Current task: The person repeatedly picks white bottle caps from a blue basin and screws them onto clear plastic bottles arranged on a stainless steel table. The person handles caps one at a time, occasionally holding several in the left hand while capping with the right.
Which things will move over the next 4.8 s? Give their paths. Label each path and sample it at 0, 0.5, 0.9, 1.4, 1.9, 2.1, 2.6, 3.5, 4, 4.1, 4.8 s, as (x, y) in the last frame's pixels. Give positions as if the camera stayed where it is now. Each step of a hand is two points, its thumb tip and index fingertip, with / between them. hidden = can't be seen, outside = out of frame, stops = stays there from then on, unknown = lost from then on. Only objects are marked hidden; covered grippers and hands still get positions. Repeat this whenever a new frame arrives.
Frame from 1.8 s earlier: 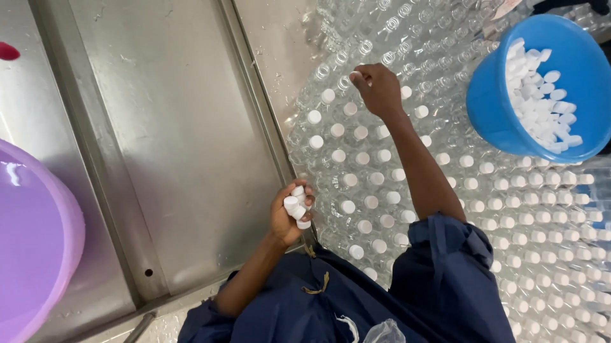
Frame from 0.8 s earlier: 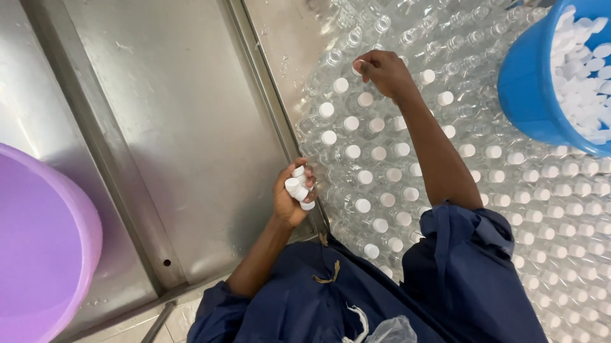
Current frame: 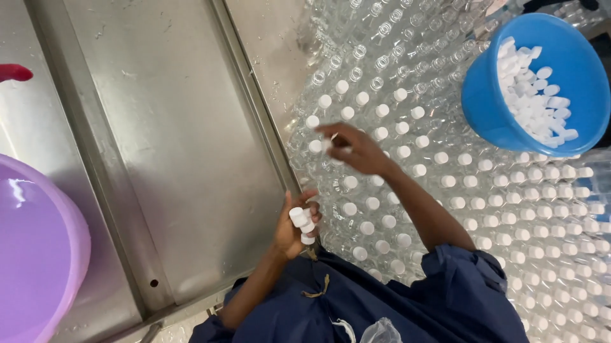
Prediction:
handful of white caps: (303, 223) (300, 237) (299, 235) (296, 226) (305, 223) (306, 228) (283, 229) (283, 220) (302, 204) (308, 208) (282, 215)
white bottle cap: hidden hidden hidden hidden (309, 204) (324, 173) (379, 83) (374, 85) (378, 83) stops
left hand: (287, 193)/(315, 193) (300, 215)/(310, 223) (301, 215)/(307, 221) (295, 204)/(302, 211) (295, 198)/(325, 191) (298, 202)/(323, 189) (273, 198)/(296, 196) (273, 192)/(293, 189) (282, 172)/(309, 175) (286, 175)/(311, 178) (263, 186)/(285, 191)
right hand: (325, 151)/(317, 131) (358, 72)/(363, 65) (354, 63)/(358, 62) (351, 67)/(356, 75) (305, 217)/(302, 199) (323, 186)/(321, 169) (374, 89)/(376, 76) (373, 84)/(374, 81) (328, 157)/(323, 140) (304, 219)/(298, 195) (321, 71)/(320, 66)

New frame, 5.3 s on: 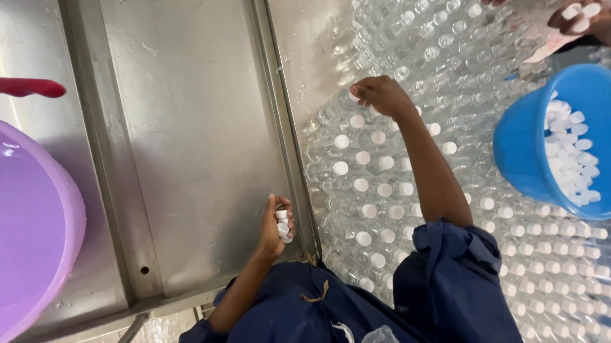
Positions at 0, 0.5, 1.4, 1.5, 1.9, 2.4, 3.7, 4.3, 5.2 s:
handful of white caps: (283, 226) (301, 220) (298, 253) (296, 253) (296, 250) (297, 242) (280, 237) (276, 227) (274, 224)
white bottle cap: hidden hidden hidden hidden hidden hidden (413, 67) (399, 70) hidden
left hand: (271, 197)/(288, 202) (286, 190)/(310, 190) (297, 226)/(306, 233) (299, 226)/(305, 234) (298, 225)/(304, 231) (295, 216)/(301, 224) (269, 207)/(283, 212) (268, 201)/(278, 206) (267, 201)/(275, 203)
right hand: (355, 90)/(352, 90) (341, 113)/(345, 94) (371, 80)/(379, 67) (373, 80)/(381, 72) (376, 68)/(375, 78) (370, 76)/(377, 82) (419, 57)/(418, 59) (398, 64)/(397, 71) (370, 68)/(377, 82)

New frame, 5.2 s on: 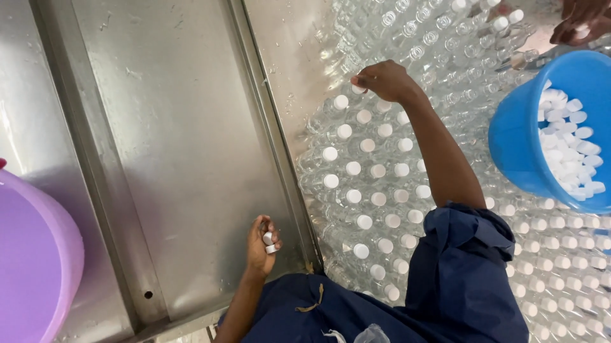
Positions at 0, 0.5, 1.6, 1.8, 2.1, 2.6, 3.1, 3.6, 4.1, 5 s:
white bottle cap: hidden hidden (385, 137) (413, 89) (409, 89) (405, 94) (411, 96) stops
white bottle cap: hidden hidden (299, 271) (284, 256) (272, 253) (272, 249) (294, 225) (324, 247) (431, 102) (428, 107)
left hand: (260, 218)/(268, 220) (264, 212)/(272, 213) (302, 238)/(309, 217) (286, 242)/(287, 238) (274, 239)/(276, 235) (274, 235)/(276, 232) (295, 217)/(297, 207) (293, 225)/(330, 220) (272, 223)/(297, 215) (271, 213)/(285, 208)
right hand: (352, 77)/(361, 89) (352, 81)/(361, 87) (380, 147)/(389, 140) (411, 91)/(418, 82) (406, 91)/(407, 94) (404, 88)/(404, 96) (406, 95)/(415, 83) (321, 259)/(321, 237) (435, 91)/(439, 116) (427, 98)/(422, 105)

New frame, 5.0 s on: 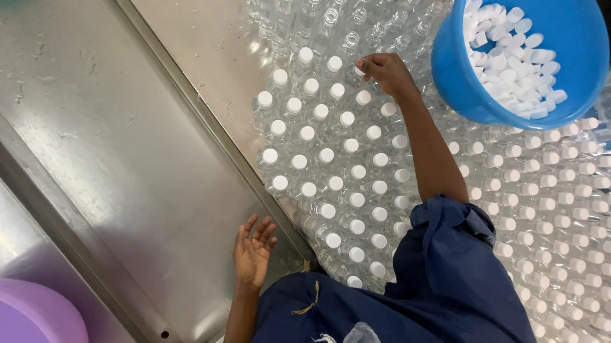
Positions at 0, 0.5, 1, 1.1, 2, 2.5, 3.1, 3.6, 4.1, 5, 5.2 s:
handful of white caps: hidden hidden hidden hidden (493, 84) (486, 71) (302, 180) (245, 247) (228, 246) (307, 240) (315, 257)
left hand: (242, 228)/(256, 218) (226, 237)/(233, 229) (516, 81)/(515, 63) (506, 79)/(493, 60) (496, 95)/(493, 77) (501, 37)/(502, 51) (292, 157)/(306, 162) (233, 232)/(243, 231) (218, 235)/(221, 235) (303, 226)/(308, 227) (310, 235)/(319, 237)
right hand: (356, 61)/(357, 69) (349, 60)/(349, 63) (589, 106)/(584, 91) (553, 115)/(544, 96) (557, 115)/(534, 102) (498, 114)/(515, 99) (334, 209)/(337, 200) (421, 113)/(423, 105) (412, 109)/(408, 110) (334, 237)/(326, 203) (321, 258)/(317, 241)

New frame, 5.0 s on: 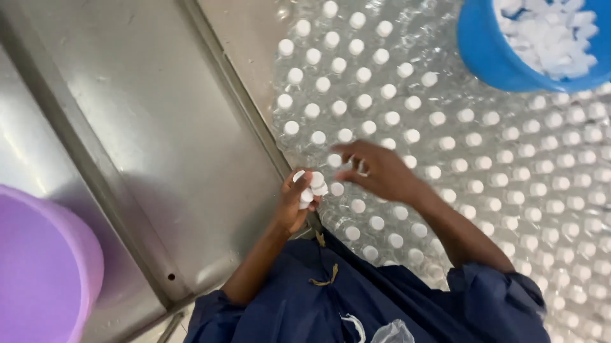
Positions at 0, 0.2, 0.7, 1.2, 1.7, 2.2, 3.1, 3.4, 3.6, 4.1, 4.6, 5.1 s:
handful of white caps: (311, 188) (317, 204) (313, 203) (280, 197) (280, 190) (288, 187) (308, 218) (284, 209) (283, 207) (283, 204) (277, 193) (269, 200)
white bottle cap: hidden hidden (385, 137) (450, 92) (448, 95) (447, 92) (468, 112) stops
white bottle cap: hidden hidden hidden hidden hidden hidden (436, 119) (477, 89) (476, 85) (471, 88) (470, 92) (473, 93)
left hand: (308, 172)/(313, 176) (314, 182)/(323, 187) (312, 189)/(320, 184) (275, 183)/(281, 179) (276, 176)/(282, 173) (284, 174)/(291, 170) (310, 197)/(321, 189) (283, 191)/(292, 184) (280, 188)/(290, 181) (282, 184)/(292, 178) (274, 176)/(282, 171) (265, 182)/(275, 177)
right hand: (336, 178)/(332, 148) (322, 199)/(320, 184) (384, 135)/(385, 126) (455, 86)/(450, 87) (449, 90)/(444, 93) (447, 85)/(445, 94) (436, 123)/(438, 108) (480, 85)/(477, 84) (481, 80)/(476, 87) (472, 81)/(466, 89) (468, 85)/(470, 95) (480, 79)/(472, 102)

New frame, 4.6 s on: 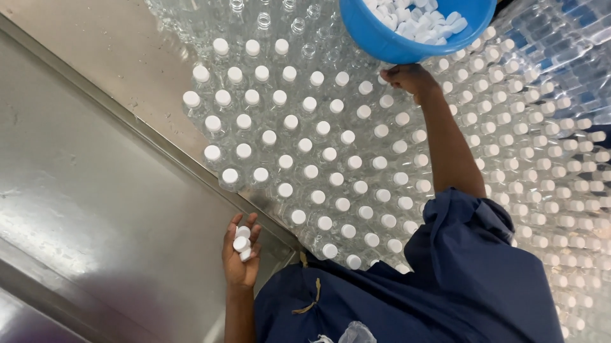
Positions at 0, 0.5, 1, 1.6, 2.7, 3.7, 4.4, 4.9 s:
blue plastic basin: (416, 21) (416, 21) (416, 21) (416, 21) (502, 50) (504, 31) stops
handful of white caps: (243, 243) (238, 252) (241, 243) (241, 263) (259, 259) (248, 273) (237, 261) (239, 256)
white bottle cap: hidden hidden hidden hidden hidden (371, 54) (358, 61) (354, 61)
left hand: (232, 227)/(240, 217) (227, 237)/(235, 227) (232, 228)/(238, 221) (229, 249)/(235, 241) (248, 243)/(258, 233) (239, 254)/(256, 238) (225, 242)/(240, 230) (229, 236)/(242, 226)
right hand: (379, 72)/(385, 79) (387, 63)/(389, 86) (385, 70)/(384, 78) (401, 70)/(403, 73) (469, 93)/(490, 96) (363, 60)/(367, 45) (356, 71)/(351, 57) (353, 55)/(352, 61)

